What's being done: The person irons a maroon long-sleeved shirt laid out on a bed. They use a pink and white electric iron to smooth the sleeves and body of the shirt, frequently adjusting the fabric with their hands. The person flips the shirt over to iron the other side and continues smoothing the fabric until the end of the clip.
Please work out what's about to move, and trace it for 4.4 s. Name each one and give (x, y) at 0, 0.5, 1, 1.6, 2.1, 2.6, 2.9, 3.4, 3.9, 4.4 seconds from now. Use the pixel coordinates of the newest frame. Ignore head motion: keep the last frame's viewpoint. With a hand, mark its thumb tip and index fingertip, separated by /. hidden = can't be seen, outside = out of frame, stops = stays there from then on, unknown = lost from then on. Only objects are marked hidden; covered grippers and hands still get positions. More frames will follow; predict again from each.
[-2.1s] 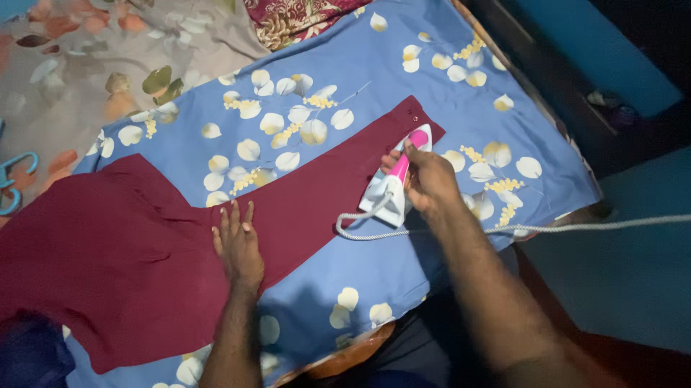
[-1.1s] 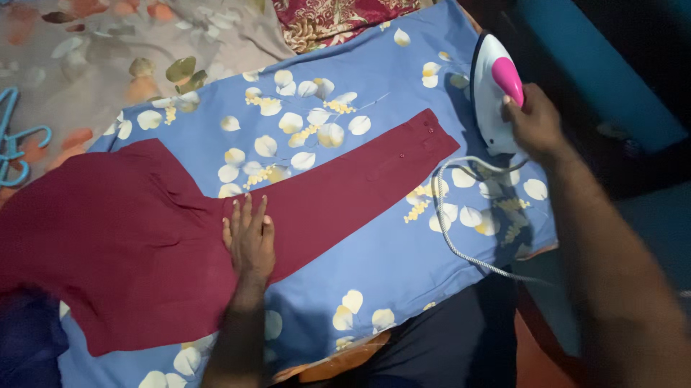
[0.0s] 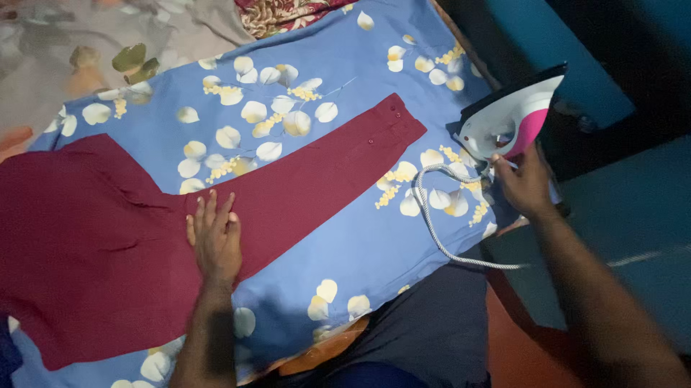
pink and white electric iron: (510, 121) (459, 137) stops
maroon long-sleeved shirt: (130, 248) (127, 245) (116, 246) (117, 256) (119, 256) (106, 253) (103, 256) outside outside (94, 243)
left hand: (236, 214)/(232, 195) (234, 214)/(232, 196) (244, 214)/(231, 195) (258, 255)/(227, 225) (186, 352)/(163, 326) (139, 336)/(120, 323) (111, 352)/(104, 341) (44, 247)/(19, 236) (115, 184)/(88, 164) (192, 213)/(168, 188)
right hand: (495, 160)/(511, 142) (450, 205)/(466, 198) (507, 259)/(502, 250) (378, 198)/(376, 169) (372, 177)/(367, 142) (381, 157)/(366, 133) (381, 154)/(369, 137) (268, 302)/(266, 294) (335, 203)/(336, 194) (394, 184)/(402, 178)

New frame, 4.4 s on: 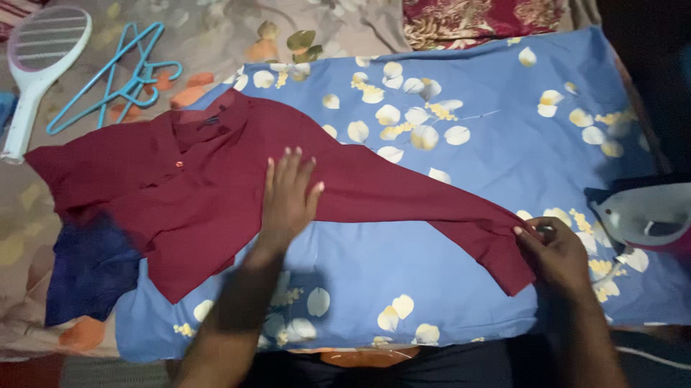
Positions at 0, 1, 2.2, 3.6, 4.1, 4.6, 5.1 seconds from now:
maroon long-sleeved shirt: (243, 183) (251, 180) (237, 181) (250, 170) (241, 175) (225, 173) (244, 175)
left hand: (321, 187)/(310, 158) (285, 220)/(287, 207) (306, 137)/(309, 132) (361, 172)/(355, 139) (328, 143)/(316, 111) (278, 109)/(255, 88) (343, 155)/(324, 125)
right hand: (518, 232)/(527, 227) (555, 253)/(592, 240) (495, 225)/(512, 214) (480, 224)/(505, 201) (477, 226)/(503, 203) stops

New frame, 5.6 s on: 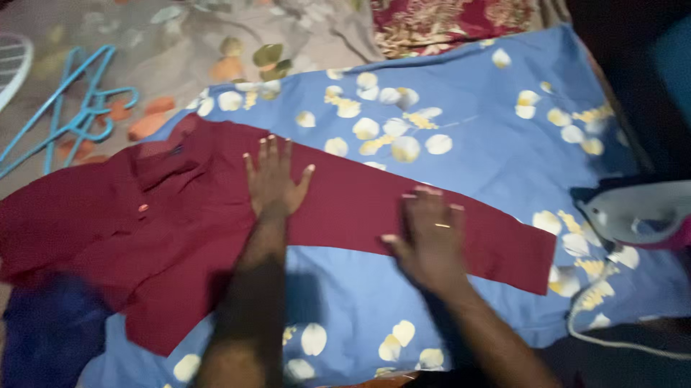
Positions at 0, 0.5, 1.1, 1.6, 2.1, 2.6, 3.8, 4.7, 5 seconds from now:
left hand: (312, 167)/(285, 138) (314, 167)/(288, 135) (341, 185)/(315, 154) (309, 166)/(288, 133) (301, 155)/(275, 124) (316, 169)/(304, 154) (251, 210)/(292, 174) stops
right hand: (386, 240)/(410, 198) (423, 226)/(453, 188) (477, 242)/(515, 209) (473, 236)/(510, 206) (470, 238)/(508, 206) (473, 236)/(509, 205) (299, 289)/(316, 289) (309, 295)/(316, 278) (304, 303)/(311, 292)

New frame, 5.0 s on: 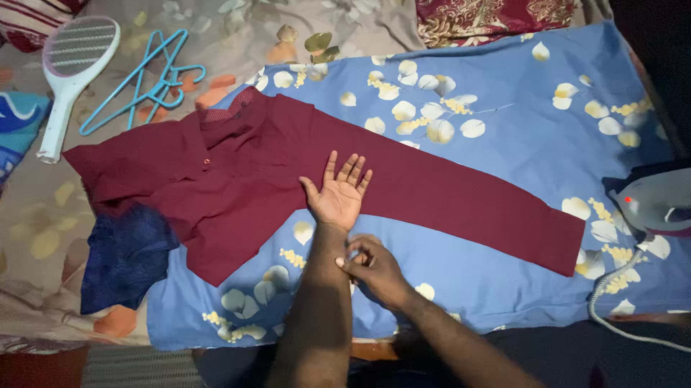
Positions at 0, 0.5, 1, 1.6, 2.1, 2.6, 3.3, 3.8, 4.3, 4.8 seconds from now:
pink and white electric iron: (659, 202) (659, 202) (659, 202) (659, 202) (659, 202) (659, 202) (659, 202) (659, 202) (659, 202) outside
maroon long-sleeved shirt: (268, 172) (268, 172) (268, 172) (273, 170) (274, 171) (261, 171) (269, 170) (277, 168) (271, 155) (268, 155)
left hand: (298, 176)/(336, 151) (302, 175)/(338, 154) (344, 163)/(360, 153) (358, 164)/(332, 138) (415, 176)/(402, 141) (341, 128)/(314, 101) (396, 180)/(374, 139) (380, 214)/(361, 180) (376, 219)/(363, 188) (367, 221)/(356, 194)
right hand: (338, 259)/(344, 253) (332, 259)/(346, 237) (364, 250)/(363, 254) (478, 207)/(508, 174) (481, 209)/(511, 177) (479, 208)/(510, 176) (477, 207)/(508, 176) (478, 208)/(512, 177) (646, 231)/outside (680, 196)/(676, 193)

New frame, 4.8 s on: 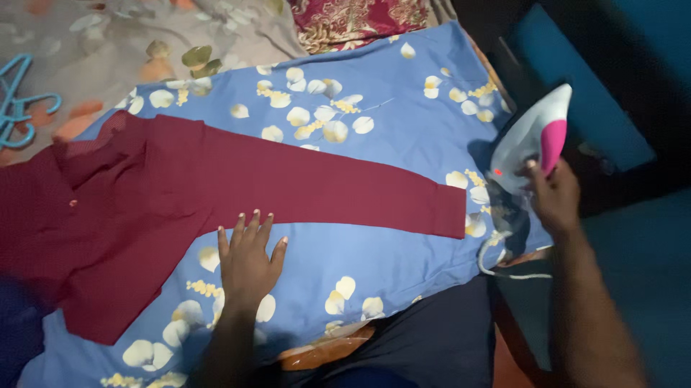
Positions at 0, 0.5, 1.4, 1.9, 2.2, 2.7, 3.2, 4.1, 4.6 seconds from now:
pink and white electric iron: (531, 140) (425, 229) (296, 222) (262, 219) (256, 229) (239, 228) (261, 258) (243, 244) (217, 166)
maroon long-sleeved shirt: (157, 194) (169, 205) (165, 213) (163, 214) stops
left hand: (284, 240)/(268, 216) (251, 242)/(242, 225) (222, 247)/(222, 235) (220, 249)/(222, 238) (219, 251)/(220, 241) (218, 249)/(221, 245) stops
right hand: (529, 163)/(527, 161) (443, 220)/(443, 212) (300, 205)/(320, 213) (259, 198)/(284, 214) (250, 208)/(281, 218) (230, 204)/(259, 223) (262, 241)/(291, 252) (265, 220)/(260, 233) (216, 141)/(220, 155)

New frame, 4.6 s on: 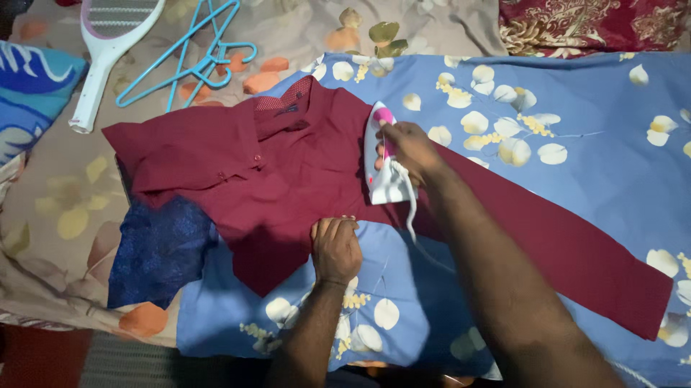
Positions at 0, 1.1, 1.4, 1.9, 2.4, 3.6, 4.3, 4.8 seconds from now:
pink and white electric iron: (385, 154) (392, 155) (407, 206) (398, 155) (458, 245) (456, 214) (498, 243) (491, 222)
maroon long-sleeved shirt: (313, 183) (315, 182) (314, 182) (314, 180) (314, 180) (316, 183) (320, 181) (329, 178)
left hand: (350, 228)/(354, 225) (350, 229)/(355, 225) (352, 230)/(355, 226) (350, 229)/(354, 226) (351, 225)/(355, 224) (352, 227)/(355, 227) (353, 231)/(356, 229) (415, 210)/(410, 190)
right hand: (382, 124)/(377, 138) (388, 122)/(381, 136) (411, 181)/(403, 195) (392, 120)/(389, 140) (453, 217)/(459, 243) (452, 184)/(461, 212) (496, 213)/(504, 242) (488, 188)/(491, 215)

